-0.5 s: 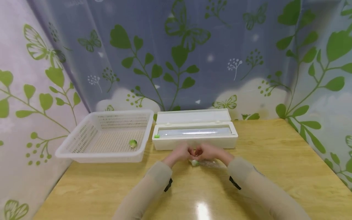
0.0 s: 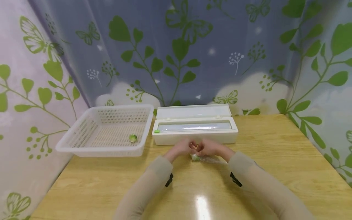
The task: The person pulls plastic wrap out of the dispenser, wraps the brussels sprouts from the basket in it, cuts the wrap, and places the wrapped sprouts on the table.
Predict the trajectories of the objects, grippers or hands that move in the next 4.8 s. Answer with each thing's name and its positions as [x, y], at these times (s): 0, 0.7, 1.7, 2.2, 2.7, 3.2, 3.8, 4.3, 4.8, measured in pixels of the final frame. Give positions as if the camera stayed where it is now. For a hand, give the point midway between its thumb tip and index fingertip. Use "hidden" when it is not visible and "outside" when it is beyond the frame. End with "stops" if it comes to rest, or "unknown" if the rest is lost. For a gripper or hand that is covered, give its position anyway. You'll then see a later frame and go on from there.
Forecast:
brussels sprout in plastic wrap: [195, 158] [199, 131] [207, 131] [197, 147] [197, 150] [198, 154] [197, 155] [198, 157] [197, 152]
left hand: [196, 148] [198, 145] [194, 159] [193, 146] [194, 150] [194, 154] [194, 149] [196, 154] [194, 149]
right hand: [196, 152] [200, 132] [207, 130] [199, 144] [199, 148] [198, 148] stops

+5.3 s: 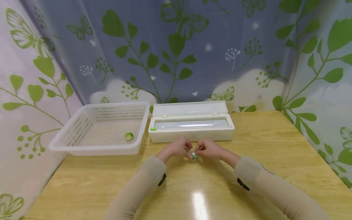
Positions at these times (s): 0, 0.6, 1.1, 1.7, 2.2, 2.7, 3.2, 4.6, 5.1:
left hand: [191, 151] [191, 158] [192, 159] [187, 154] [189, 153] [188, 156] [186, 156] [188, 152] [189, 150]
right hand: [195, 151] [194, 156] [196, 157] [193, 149] [189, 154] [189, 156] [192, 153] [193, 151] [191, 148]

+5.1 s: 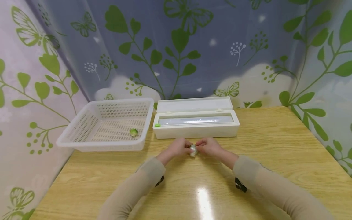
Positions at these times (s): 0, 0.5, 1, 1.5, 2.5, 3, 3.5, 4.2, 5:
brussels sprout in plastic wrap: [194, 150] [193, 150] [193, 150] [193, 150] [206, 142] [225, 138] [244, 134] stops
left hand: [193, 147] [191, 150] [192, 149] [191, 151] [183, 136] [178, 134] [175, 134] stops
right hand: [195, 145] [193, 145] [193, 149] [192, 151] [205, 142] [222, 137] [241, 134] stops

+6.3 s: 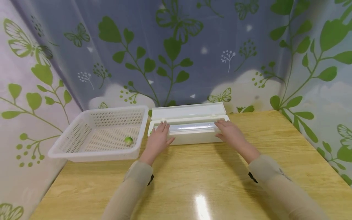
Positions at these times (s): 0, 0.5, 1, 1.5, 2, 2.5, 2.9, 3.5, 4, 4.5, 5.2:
clear plastic wrap sheet: hidden hidden hidden hidden hidden hidden hidden hidden [189, 125] [189, 123] [190, 118]
left hand: [172, 130] [170, 131] [170, 132] [171, 132] [169, 129] [168, 124] [165, 128] [167, 126] [167, 124] [164, 121] [159, 113]
right hand: [214, 128] [211, 128] [213, 129] [211, 129] [212, 125] [213, 122] [213, 123] [212, 122] [210, 121] [216, 118] [217, 107]

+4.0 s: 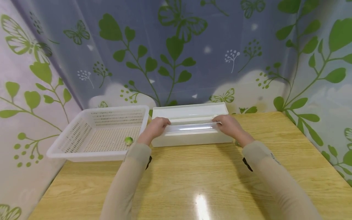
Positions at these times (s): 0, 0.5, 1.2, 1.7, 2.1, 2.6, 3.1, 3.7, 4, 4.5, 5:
clear plastic wrap sheet: [191, 126] [191, 123] [191, 118] [192, 113] [191, 108] [191, 103] [193, 104] [197, 122] [201, 134] [200, 151] [199, 159]
left hand: [168, 124] [165, 121] [160, 114] [158, 102] [156, 92] [152, 85] [152, 88] [154, 128] [161, 151] [166, 178] [159, 186]
right hand: [212, 122] [218, 119] [220, 108] [223, 97] [225, 85] [228, 77] [233, 84] [244, 113] [246, 129] [241, 158] [240, 180]

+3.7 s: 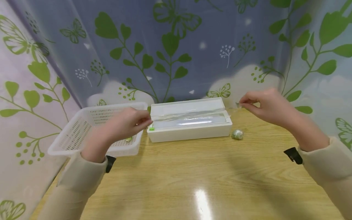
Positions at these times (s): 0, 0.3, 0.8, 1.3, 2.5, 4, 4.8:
clear plastic wrap sheet: [193, 116] [196, 128] [197, 144] [196, 153] [194, 156] stops
left hand: [152, 124] [158, 146] [164, 171] [158, 179] [160, 180] [160, 184] [156, 184]
right hand: [238, 107] [240, 122] [235, 150] [235, 171] [236, 176] [231, 177] [225, 177]

